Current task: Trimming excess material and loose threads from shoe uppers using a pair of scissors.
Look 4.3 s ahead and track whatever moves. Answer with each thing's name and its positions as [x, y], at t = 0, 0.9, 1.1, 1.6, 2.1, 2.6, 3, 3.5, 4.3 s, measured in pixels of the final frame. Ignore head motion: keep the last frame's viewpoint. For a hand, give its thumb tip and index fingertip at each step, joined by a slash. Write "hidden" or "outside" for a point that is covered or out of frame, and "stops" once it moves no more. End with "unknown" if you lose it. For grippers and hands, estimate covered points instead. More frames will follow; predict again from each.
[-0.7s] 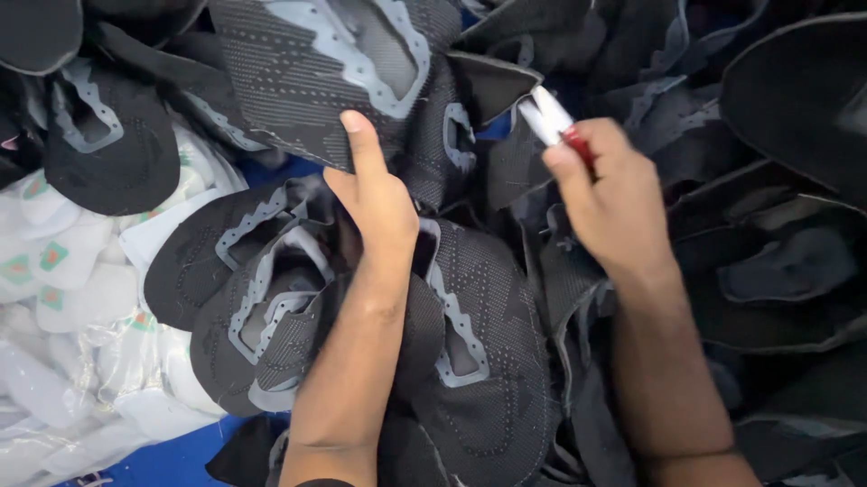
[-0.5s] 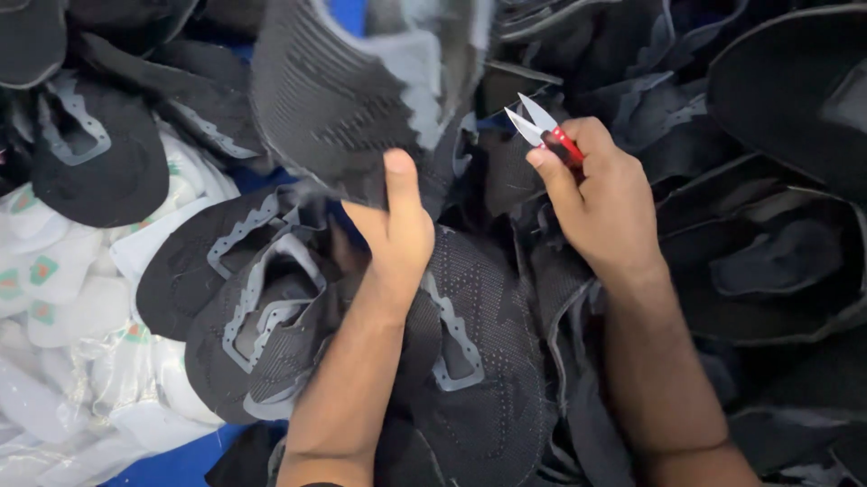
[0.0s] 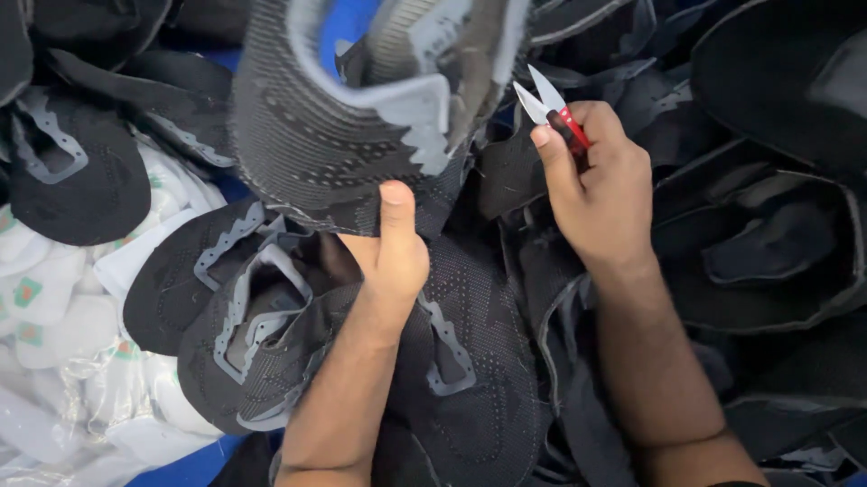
black knit shoe upper with grey eyelet trim: [373, 115] [405, 100] [319, 80] [323, 81] [322, 107] [343, 146] [285, 124] [530, 169] [453, 125]
red-handled thread snips: [558, 116] [572, 117] [553, 109] [565, 96] [503, 166] [506, 168] [509, 162] [557, 150] [648, 126]
left hand: [396, 186]/[378, 152] [402, 183]/[378, 136] [330, 143]/[328, 91] [312, 155]/[336, 101] [375, 165]/[351, 124] [397, 199]/[395, 169] [305, 185]/[312, 128] [455, 239]/[468, 176] [436, 146]/[426, 116]
right hand: [539, 128]/[558, 127] [563, 124]/[563, 114] [551, 124]/[557, 132] [568, 121]/[583, 147] [495, 189]/[514, 175] [498, 185]/[523, 179] [506, 177]/[515, 170] [532, 182]/[548, 154] [635, 147]/[636, 133]

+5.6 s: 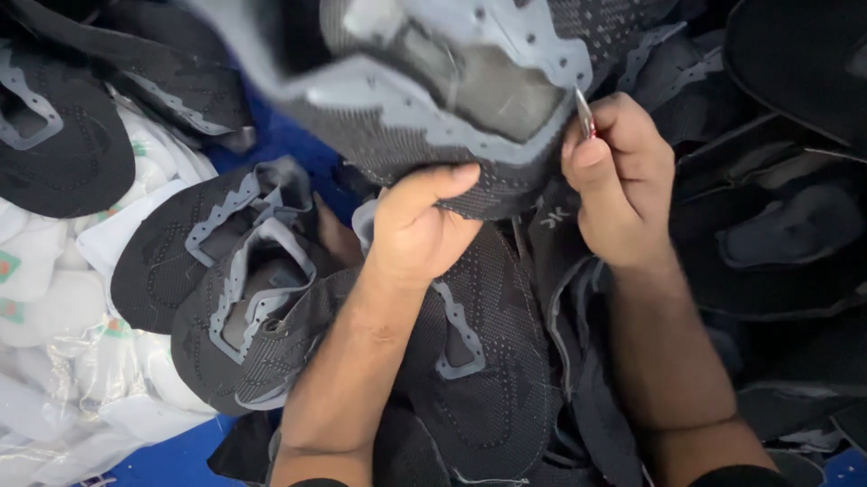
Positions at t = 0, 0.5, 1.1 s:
black knit shoe upper with grey eyelet trim: [454, 95] [425, 91] [463, 98]
red-handled thread snips: [587, 122] [548, 132] [547, 149]
left hand: [460, 176]/[478, 126] [438, 158]/[444, 128] [435, 117]/[436, 84]
right hand: [581, 149]/[577, 153] [531, 150]/[557, 143] [533, 173]/[555, 165]

